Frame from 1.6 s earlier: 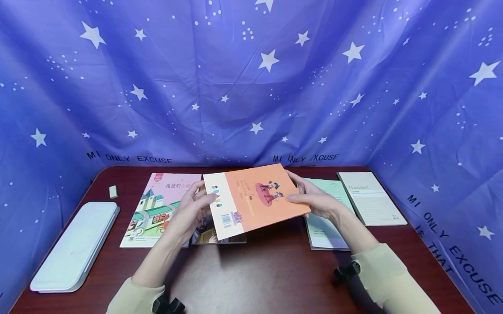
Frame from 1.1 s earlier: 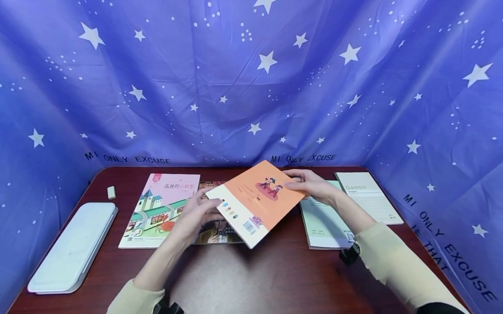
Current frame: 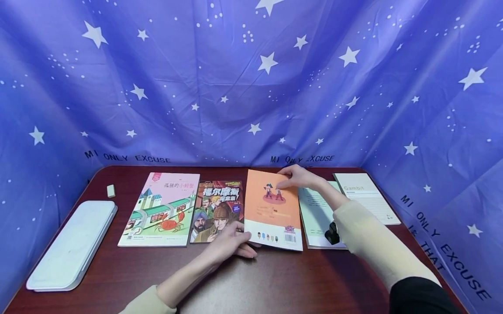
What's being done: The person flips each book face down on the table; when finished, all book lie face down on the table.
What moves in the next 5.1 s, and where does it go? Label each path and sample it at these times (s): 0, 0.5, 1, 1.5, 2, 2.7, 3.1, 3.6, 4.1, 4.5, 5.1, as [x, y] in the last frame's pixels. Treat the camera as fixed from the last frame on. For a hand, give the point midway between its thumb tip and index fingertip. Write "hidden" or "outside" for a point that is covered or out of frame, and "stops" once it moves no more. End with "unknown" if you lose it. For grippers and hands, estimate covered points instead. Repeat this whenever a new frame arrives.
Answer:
Sherlock Holmes book with green back: [218, 210] [218, 210] [218, 210] [218, 210] [218, 210] [218, 210] [218, 210] [219, 210] [217, 218] [216, 222] [216, 223]
left hand: [253, 235] [259, 241] [257, 245] [254, 247] [245, 244] [215, 241] [195, 241] [184, 250] stops
right hand: [279, 182] [278, 187] [277, 187] [278, 188] [275, 185] [243, 182] [231, 187] [230, 190] [230, 198] [230, 201] [230, 203]

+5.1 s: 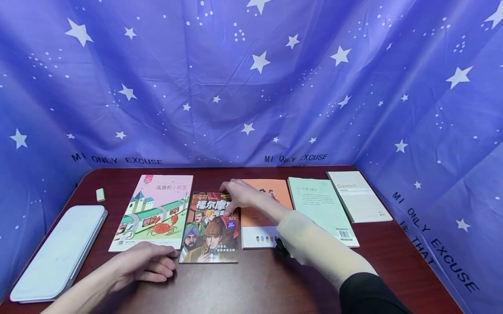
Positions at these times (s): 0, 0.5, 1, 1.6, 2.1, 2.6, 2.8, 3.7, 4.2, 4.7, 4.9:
Sherlock Holmes book with green back: [211, 225] [211, 225] [212, 225] [214, 227] [214, 227] [214, 226] [214, 225] [219, 207] [233, 192] [238, 187] [241, 186]
left hand: [179, 257] [179, 255] [181, 256] [186, 257] [186, 259] [189, 259] [193, 257] [188, 210] [197, 186] [202, 182] [203, 183]
right hand: [224, 204] [225, 205] [224, 204] [225, 204] [225, 203] [226, 203] [225, 202] [243, 187] [267, 176] [278, 177] [281, 180]

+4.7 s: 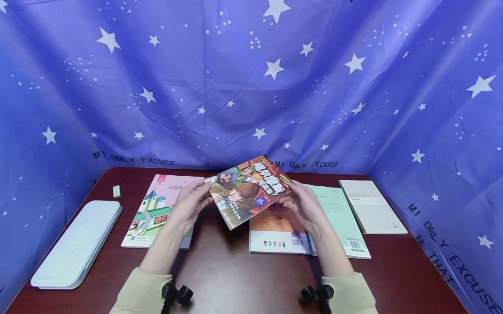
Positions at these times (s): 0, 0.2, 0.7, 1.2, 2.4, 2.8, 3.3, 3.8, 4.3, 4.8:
Sherlock Holmes book with green back: [248, 189] [251, 189] [249, 187] [251, 184] [254, 177] [253, 179] [253, 181] [255, 184] stops
right hand: [288, 182] [291, 184] [289, 183] [292, 181] [295, 178] [296, 178] [300, 175] [296, 177] [296, 177] [301, 174]

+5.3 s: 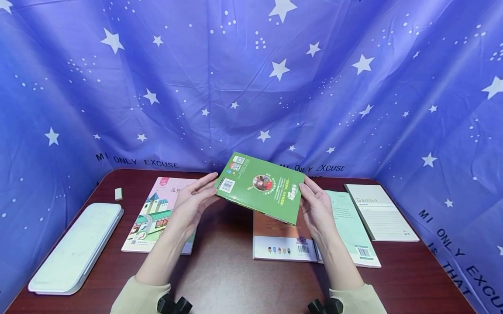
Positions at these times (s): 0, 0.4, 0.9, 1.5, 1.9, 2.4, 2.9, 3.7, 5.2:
Sherlock Holmes book with green back: [262, 187] [261, 186] [257, 188] [256, 191] [253, 193] [249, 194] [252, 196] [252, 203] [224, 217]
left hand: [218, 182] [218, 182] [218, 183] [223, 188] [222, 185] [221, 187] [219, 188] [225, 198] [203, 233]
right hand: [305, 180] [306, 178] [294, 186] [292, 186] [289, 187] [288, 190] [290, 189] [291, 190] [242, 196]

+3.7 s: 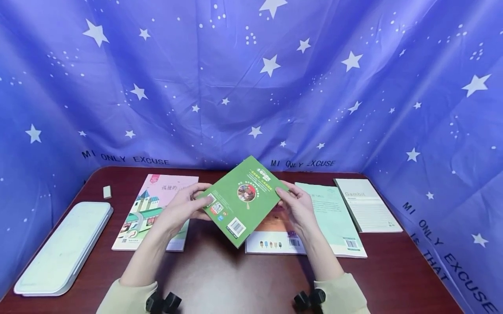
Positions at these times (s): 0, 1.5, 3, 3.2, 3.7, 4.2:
Sherlock Holmes book with green back: [244, 200] [216, 213] stops
left hand: [218, 195] [196, 230] [179, 226] [169, 225] [144, 226] [133, 230]
right hand: [282, 186] [234, 192] [219, 179] [206, 178] [186, 182] [185, 193]

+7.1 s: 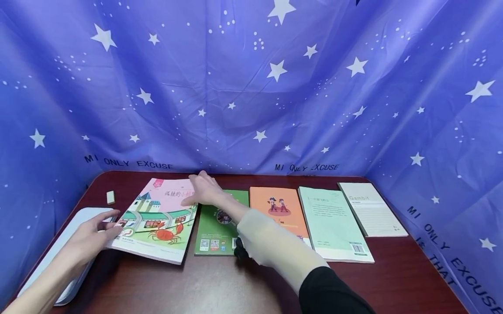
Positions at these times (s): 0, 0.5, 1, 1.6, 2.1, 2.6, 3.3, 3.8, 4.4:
pink book with crab illustration: [156, 217] [171, 212] [201, 208] [236, 197] [249, 195] [251, 192] [252, 187] [252, 183] [253, 177]
left hand: [120, 218] [129, 205] [155, 195] [192, 184] [205, 182] [205, 181] stops
right hand: [187, 191] [212, 183] [247, 186] [286, 183] [296, 185] [295, 188] [297, 188] [299, 186] [302, 180]

